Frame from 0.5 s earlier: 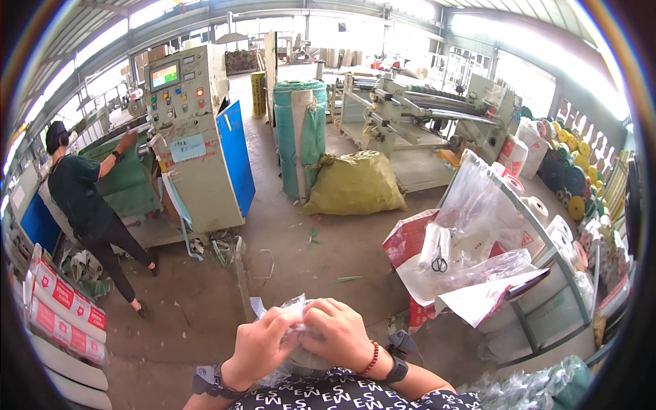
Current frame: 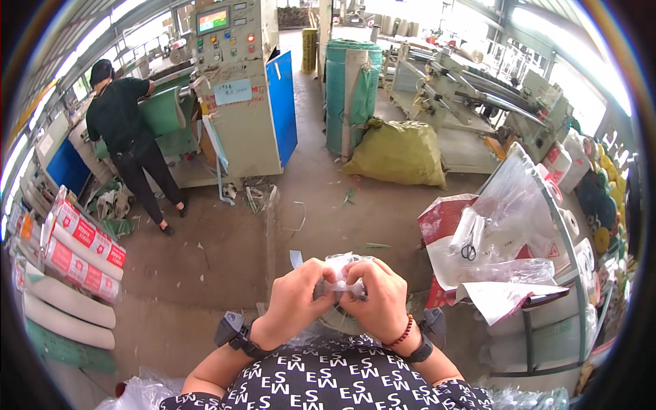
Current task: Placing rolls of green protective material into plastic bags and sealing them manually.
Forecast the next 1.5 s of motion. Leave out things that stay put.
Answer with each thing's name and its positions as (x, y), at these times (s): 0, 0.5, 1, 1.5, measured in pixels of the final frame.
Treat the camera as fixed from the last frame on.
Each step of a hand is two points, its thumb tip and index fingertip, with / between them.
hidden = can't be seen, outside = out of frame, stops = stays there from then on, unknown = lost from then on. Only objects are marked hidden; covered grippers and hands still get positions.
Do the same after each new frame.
clear plastic bag with green roll inside: (342, 295) (335, 300) (289, 282) (237, 255)
left hand: (333, 292)/(328, 278) (325, 273)/(324, 266) (288, 270)/(289, 255) (232, 251)/(228, 244)
right hand: (346, 291)/(351, 280) (347, 302)/(331, 279) (286, 265)/(291, 260) (237, 261)/(236, 239)

